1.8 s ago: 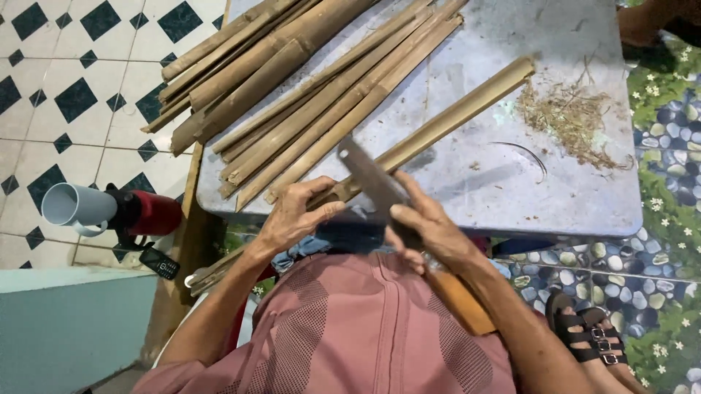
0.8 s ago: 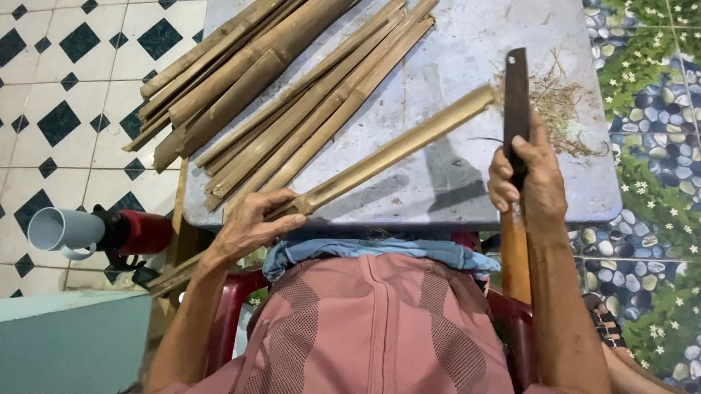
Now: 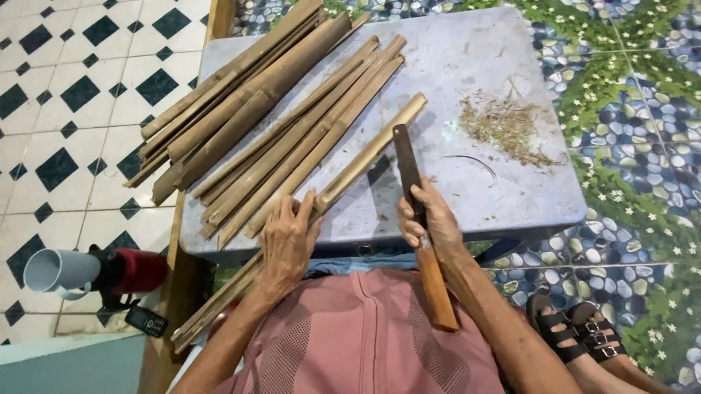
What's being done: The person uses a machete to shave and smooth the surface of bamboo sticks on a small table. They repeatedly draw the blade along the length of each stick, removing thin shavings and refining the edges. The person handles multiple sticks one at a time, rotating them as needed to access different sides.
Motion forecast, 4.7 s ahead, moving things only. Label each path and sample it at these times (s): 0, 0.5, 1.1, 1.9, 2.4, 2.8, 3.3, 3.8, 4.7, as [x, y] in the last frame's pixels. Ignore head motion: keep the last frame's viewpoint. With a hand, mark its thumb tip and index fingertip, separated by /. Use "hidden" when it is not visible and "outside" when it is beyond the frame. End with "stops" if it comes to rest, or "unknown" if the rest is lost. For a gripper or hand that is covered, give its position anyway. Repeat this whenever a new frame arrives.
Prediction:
right hand: [412, 186]/[406, 166] [412, 189]/[402, 166] [411, 191]/[400, 167] [408, 190]/[396, 169] [407, 192]/[389, 168] [409, 191]/[390, 169] [409, 190]/[392, 169] stops

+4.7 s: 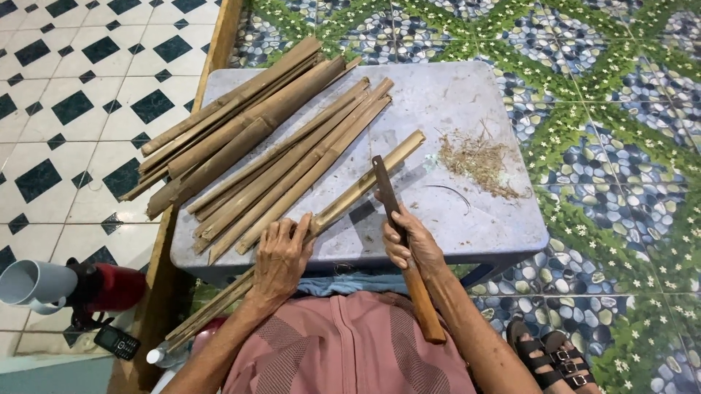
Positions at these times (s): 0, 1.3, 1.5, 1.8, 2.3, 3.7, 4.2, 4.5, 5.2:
machete with wooden handle: [404, 247] [403, 248] [403, 247] [404, 247] [394, 250] [490, 218] [388, 251] [392, 250] [456, 227]
long split bamboo stick: [309, 230] [311, 231] [311, 230] [311, 229] [310, 229] [287, 233] [304, 220] [313, 225] [294, 223]
left hand: [313, 236]/[309, 215] [313, 237]/[308, 218] [314, 236]/[309, 218] [313, 236]/[308, 216] [309, 243]/[308, 219] [283, 250]/[284, 225] [310, 238]/[310, 205] [312, 241]/[314, 215] [289, 243]/[292, 216]
right hand: [392, 212]/[380, 197] [393, 212]/[385, 194] [393, 211]/[386, 195] [393, 211]/[386, 194] [379, 218]/[373, 194] [499, 182]/[499, 165] [376, 232]/[372, 185] [381, 226]/[380, 188] [455, 190]/[459, 158]

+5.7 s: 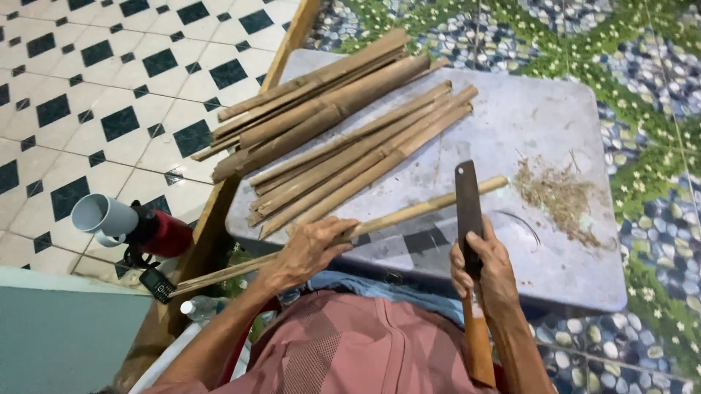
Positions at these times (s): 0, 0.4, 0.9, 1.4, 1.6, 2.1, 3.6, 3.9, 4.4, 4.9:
right hand: [471, 236]/[469, 204] [457, 238]/[454, 213] [459, 236]/[455, 221] stops

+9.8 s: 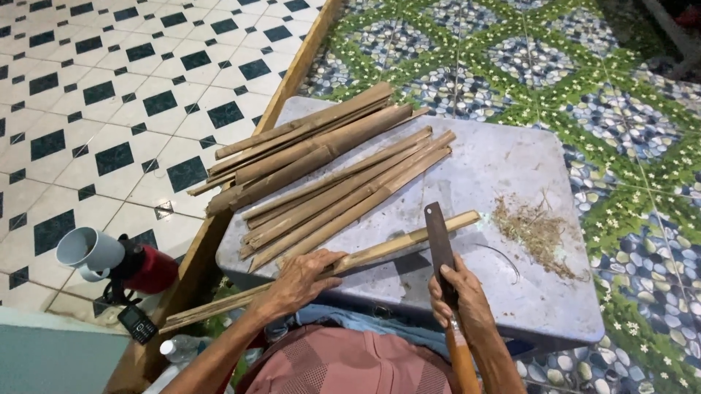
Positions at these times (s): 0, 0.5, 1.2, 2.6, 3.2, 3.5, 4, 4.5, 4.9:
right hand: [441, 268]/[436, 254] [441, 267]/[443, 242] [440, 268]/[436, 253] [441, 268]/[436, 255] [440, 267]/[436, 257] [441, 267]/[435, 253] [440, 267]/[439, 263] [440, 268]/[437, 260] [441, 267]/[436, 255]

